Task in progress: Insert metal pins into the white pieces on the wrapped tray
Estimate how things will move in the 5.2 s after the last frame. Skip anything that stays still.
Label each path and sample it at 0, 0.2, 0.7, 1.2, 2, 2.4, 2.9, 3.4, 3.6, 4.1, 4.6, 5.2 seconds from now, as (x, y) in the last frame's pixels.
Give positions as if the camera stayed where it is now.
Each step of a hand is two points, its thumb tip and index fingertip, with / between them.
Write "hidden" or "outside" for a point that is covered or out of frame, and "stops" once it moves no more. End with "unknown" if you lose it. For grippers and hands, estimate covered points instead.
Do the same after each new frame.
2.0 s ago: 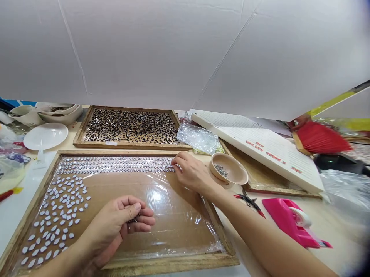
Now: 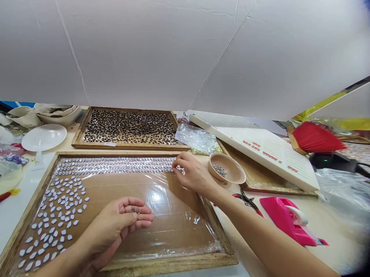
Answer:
bunch of small metal pins: (134, 212) (134, 214) (134, 220) (134, 220) (134, 220) (132, 216) (131, 215) (130, 213) (131, 213) (132, 223) (128, 223) (132, 222)
left hand: (145, 212)/(145, 204) (144, 207)/(145, 205) (141, 203)/(146, 207) (141, 203)/(146, 208) (141, 202)/(145, 208) (133, 195)/(146, 203) (130, 192)/(143, 196) (129, 192)/(145, 195) (129, 191)/(144, 195) (145, 208)/(147, 208) (143, 203)/(143, 208) (142, 206)/(143, 208)
right hand: (176, 167)/(173, 169) (174, 167)/(171, 170) (172, 167)/(170, 170) (173, 168)/(169, 170) (172, 168)/(170, 170) (168, 179)/(164, 181) (141, 205)/(134, 208) (147, 200)/(141, 205) (143, 203)/(136, 208) (146, 203)/(144, 206) (143, 202)/(141, 206) (182, 157)/(178, 160)

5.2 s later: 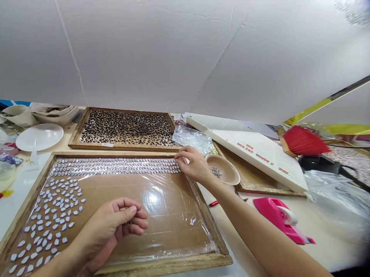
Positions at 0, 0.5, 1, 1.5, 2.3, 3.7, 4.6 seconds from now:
left hand: (140, 207)/(140, 210) (140, 206)/(140, 210) (141, 206)/(140, 209) (142, 208)/(142, 212) (142, 211)/(146, 212) (139, 210)/(146, 213) (145, 212)/(154, 220)
right hand: (179, 159)/(176, 161) (173, 159)/(168, 161) (172, 159)/(168, 162) (168, 164)/(163, 163) (162, 185)/(159, 189) (170, 161)/(166, 163) (143, 209)/(136, 211)

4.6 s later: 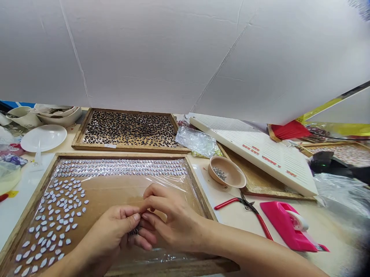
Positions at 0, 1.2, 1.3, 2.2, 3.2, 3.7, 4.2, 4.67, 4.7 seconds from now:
bunch of small metal pins: (135, 230) (131, 237) (132, 238) (132, 229) (133, 230) (131, 220) (132, 221) (132, 229) (132, 229)
left hand: (149, 215)/(159, 224) (149, 216)/(150, 225) (152, 220)/(152, 229) (144, 218)/(150, 217) (145, 216)/(149, 218) (132, 198)/(147, 203) (134, 200)/(146, 203) (145, 211)/(148, 216) (145, 211)/(147, 216)
right hand: (146, 212)/(140, 214) (151, 215)/(139, 218) (151, 218)/(138, 222) (178, 167)/(175, 169) (176, 166)/(172, 169) (151, 206)/(142, 209) (142, 209)/(135, 213) (142, 220)/(143, 214) (143, 219)/(144, 214)

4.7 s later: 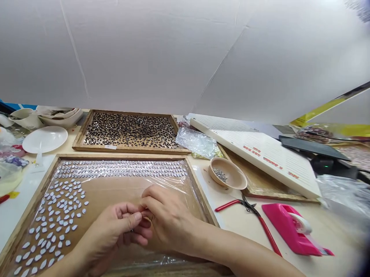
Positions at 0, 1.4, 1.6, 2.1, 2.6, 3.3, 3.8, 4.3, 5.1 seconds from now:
left hand: (145, 212)/(147, 217) (145, 213)/(145, 216) (145, 213)/(146, 215) (146, 214)/(146, 217) (148, 214)/(147, 217) (146, 215)/(147, 216) (154, 226)/(159, 224) (153, 224)/(156, 226) (147, 220)/(147, 215)
right hand: (142, 220)/(143, 215) (178, 160)/(176, 163) (177, 160)/(176, 164) (176, 160)/(175, 164) (176, 160)/(175, 163) (174, 165)/(171, 167) (153, 224)/(144, 228) (155, 224)/(150, 226) (183, 162)/(181, 165)

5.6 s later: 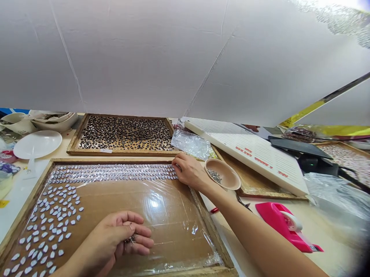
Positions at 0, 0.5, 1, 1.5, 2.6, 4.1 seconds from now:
bunch of small metal pins: (129, 241) (129, 240) (130, 236) (126, 230) stops
left hand: (142, 223)/(143, 222) (141, 222)/(143, 222) (139, 215)/(144, 220) (133, 210)/(141, 211) (136, 212)/(142, 218) (135, 207)/(146, 217)
right hand: (176, 164)/(173, 167) (175, 164)/(173, 167) (176, 164)/(172, 165) (135, 215)/(129, 219) (179, 165)/(177, 166) (136, 210)/(133, 215)

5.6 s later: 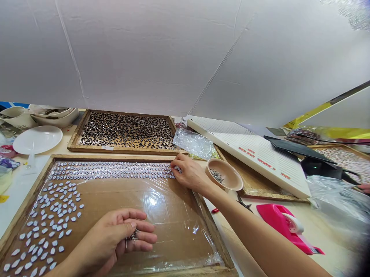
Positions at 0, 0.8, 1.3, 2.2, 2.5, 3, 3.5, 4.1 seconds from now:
bunch of small metal pins: (132, 236) (127, 227) (126, 230) hidden hidden hidden hidden hidden
left hand: (143, 218)/(147, 217) (125, 202)/(137, 206) (136, 212)/(145, 213) (145, 227)/(141, 228) (143, 223)/(138, 224) (146, 221)/(144, 221) (147, 221)/(143, 219) (152, 232)/(150, 229)
right hand: (173, 167)/(171, 169) (139, 214)/(129, 219) (143, 210)/(141, 216) (180, 171)/(179, 173) (178, 166)/(176, 169) (176, 167)/(174, 169) (179, 168)/(174, 166) (151, 231)/(146, 233)

